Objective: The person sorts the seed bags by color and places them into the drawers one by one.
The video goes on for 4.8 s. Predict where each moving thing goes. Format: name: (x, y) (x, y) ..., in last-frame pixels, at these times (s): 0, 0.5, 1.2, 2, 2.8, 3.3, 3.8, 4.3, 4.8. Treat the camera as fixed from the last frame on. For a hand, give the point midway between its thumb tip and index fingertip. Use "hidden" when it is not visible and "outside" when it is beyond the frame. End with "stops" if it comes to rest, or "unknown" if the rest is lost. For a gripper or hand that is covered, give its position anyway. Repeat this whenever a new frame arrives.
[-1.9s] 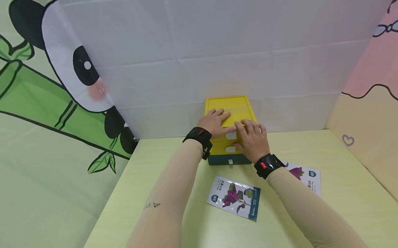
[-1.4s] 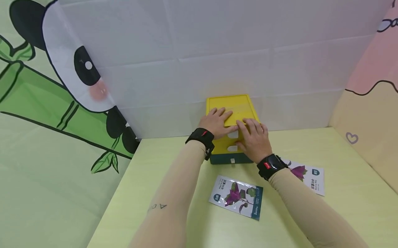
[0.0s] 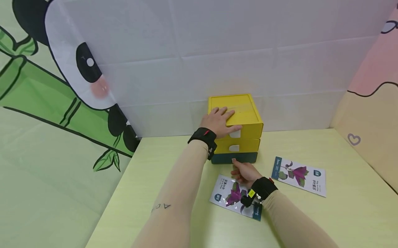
dark green drawer: (234, 158) (234, 157) (234, 158) (234, 165) (235, 168) (236, 171) (236, 173) (235, 173) (237, 168)
seed bag with purple leaf picture: (235, 197) (235, 197) (235, 197) (236, 205) (239, 215) (239, 222) (240, 228) (245, 226) (245, 226)
right hand: (226, 163) (225, 163) (226, 163) (227, 173) (228, 180) (228, 186) (228, 191) (226, 192) (234, 189)

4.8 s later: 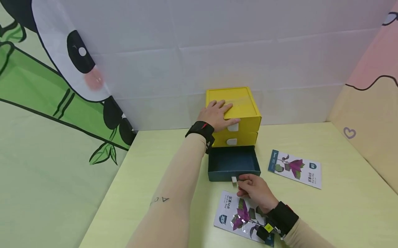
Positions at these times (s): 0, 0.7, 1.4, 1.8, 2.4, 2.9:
seed bag with purple leaf picture: (243, 218) (243, 218) (253, 206) (248, 210) (252, 201) hidden
right hand: (233, 180) (257, 194) (257, 201) (255, 200) (255, 183) unknown

